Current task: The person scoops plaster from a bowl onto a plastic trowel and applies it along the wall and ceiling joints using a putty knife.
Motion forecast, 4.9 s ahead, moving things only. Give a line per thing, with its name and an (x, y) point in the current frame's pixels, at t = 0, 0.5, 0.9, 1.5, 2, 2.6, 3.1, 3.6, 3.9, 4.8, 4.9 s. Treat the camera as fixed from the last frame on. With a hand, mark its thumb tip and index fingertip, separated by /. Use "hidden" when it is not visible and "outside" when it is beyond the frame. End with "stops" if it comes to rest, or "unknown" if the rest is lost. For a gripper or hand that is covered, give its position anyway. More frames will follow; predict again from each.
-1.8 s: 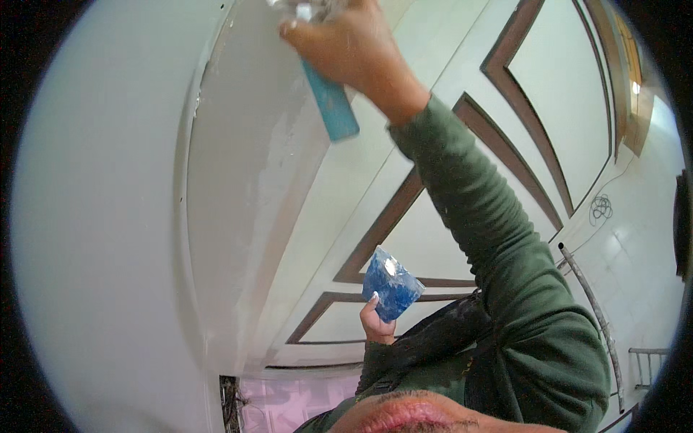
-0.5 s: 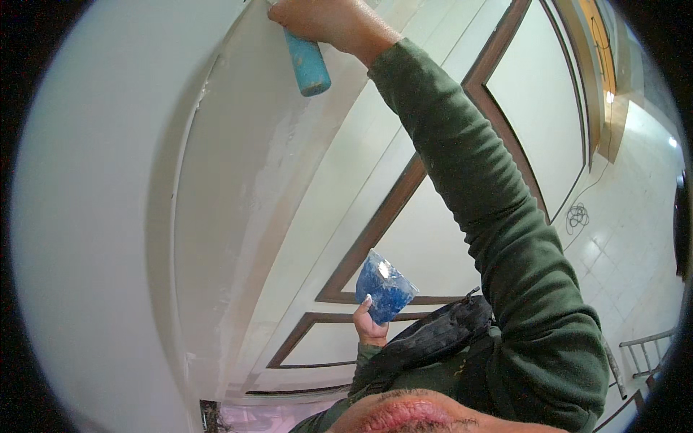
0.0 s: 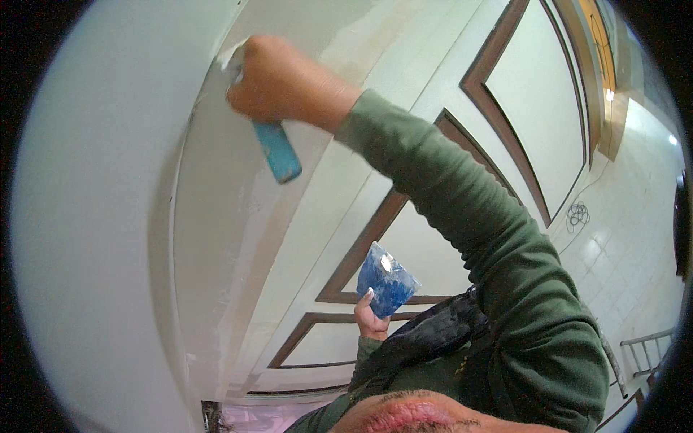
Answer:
putty knife with teal handle: (261, 117) (318, 73) (296, 47) (258, 28) (292, 52) (298, 61) (295, 62) (462, 216) (464, 267) (436, 281) (434, 282)
blue plastic trowel: (387, 280) (384, 285) (383, 287) (381, 288) (377, 296) (375, 295) (378, 294) (383, 281) (392, 279) (409, 282) (409, 283)
left hand: (369, 288)/(375, 278) (367, 294)/(371, 283) (368, 298)/(369, 284) (367, 298)/(368, 286) (361, 304)/(367, 297) (362, 308)/(364, 299) (360, 304)/(366, 297) (366, 293)/(365, 276) (375, 291)/(373, 273) (389, 289)/(390, 272) (388, 290)/(390, 272)
right hand: (249, 88)/(253, 88) (312, 41)/(299, 56) (292, 18)/(281, 35) (245, 31)/(247, 24) (295, 18)/(282, 13) (289, 37)/(274, 29) (284, 35)/(265, 39) (468, 218)/(451, 196) (476, 274)/(457, 263) (456, 289)/(448, 284) (454, 290)/(446, 284)

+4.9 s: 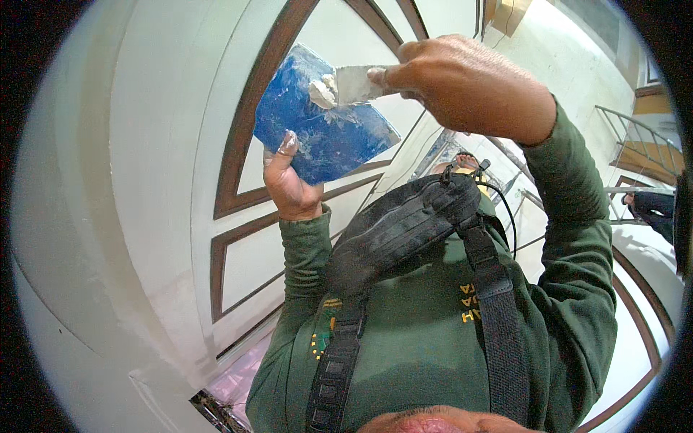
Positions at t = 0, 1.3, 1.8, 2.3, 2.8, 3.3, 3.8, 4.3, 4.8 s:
putty knife with teal handle: (374, 82) (350, 83) (334, 109) (354, 73) (394, 12) hidden hidden hidden hidden
blue plastic trowel: (322, 116) (322, 119) (326, 126) (334, 133) (281, 151) (278, 157) (279, 165) stops
left hand: (291, 134)/(286, 112) (296, 130)/(292, 109) (304, 135)/(302, 115) (308, 142)/(307, 124) (266, 167)/(263, 148) (263, 178)/(259, 161) (266, 185)/(260, 167) (266, 181)/(261, 167) (268, 186)/(267, 171)
right hand: (413, 87)/(396, 80) (387, 73)/(382, 72) (363, 96)/(362, 91) (388, 100)/(384, 95) outside unknown

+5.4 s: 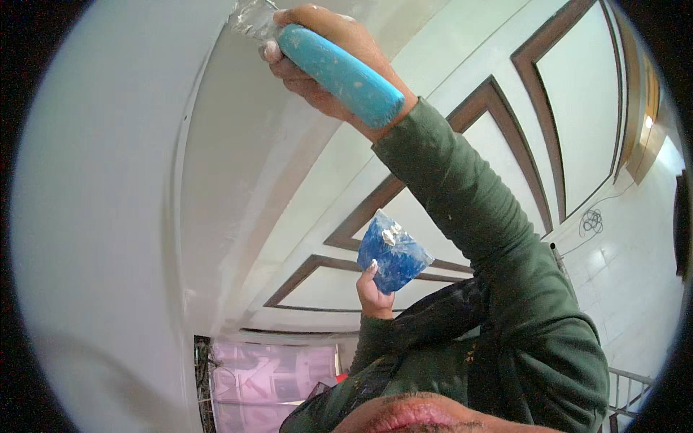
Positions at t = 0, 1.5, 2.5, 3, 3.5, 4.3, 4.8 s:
putty knife with teal handle: (300, 43) (444, 236) (418, 253) (423, 218) (267, 96) (183, 20) (280, 58)
blue plastic trowel: (392, 252) (409, 248) (413, 257) (389, 252) (383, 249) (386, 252) (384, 258)
left hand: (373, 259)/(380, 250) (384, 247)/(392, 229) (398, 260)/(400, 244) (370, 260)/(376, 244) (367, 259)/(371, 243) (366, 260)/(372, 246) (365, 267)/(370, 254)
right hand: (284, 3)/(266, 26) (458, 242)/(444, 234) (435, 254)/(435, 250) (418, 224)/(411, 201) (256, 60)/(240, 80) (207, 2)/(189, 23) (267, 21)/(254, 33)

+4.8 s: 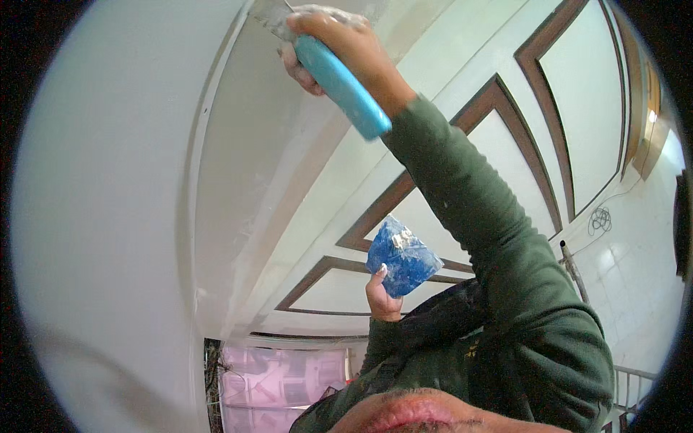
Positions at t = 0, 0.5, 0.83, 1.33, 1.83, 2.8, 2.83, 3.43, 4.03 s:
putty knife with teal handle: (311, 52) (303, 51) (272, 118) (281, 100) (288, 71) (336, 30) (338, 17) (280, 101) (419, 44)
right hand: (301, 14)/(284, 27) (294, 11)/(285, 16) (259, 95)/(251, 90) (267, 76)/(260, 77) (273, 48)/(264, 53) (318, 5)/(305, 11) outside (257, 82)/(249, 83) (356, 4)/outside

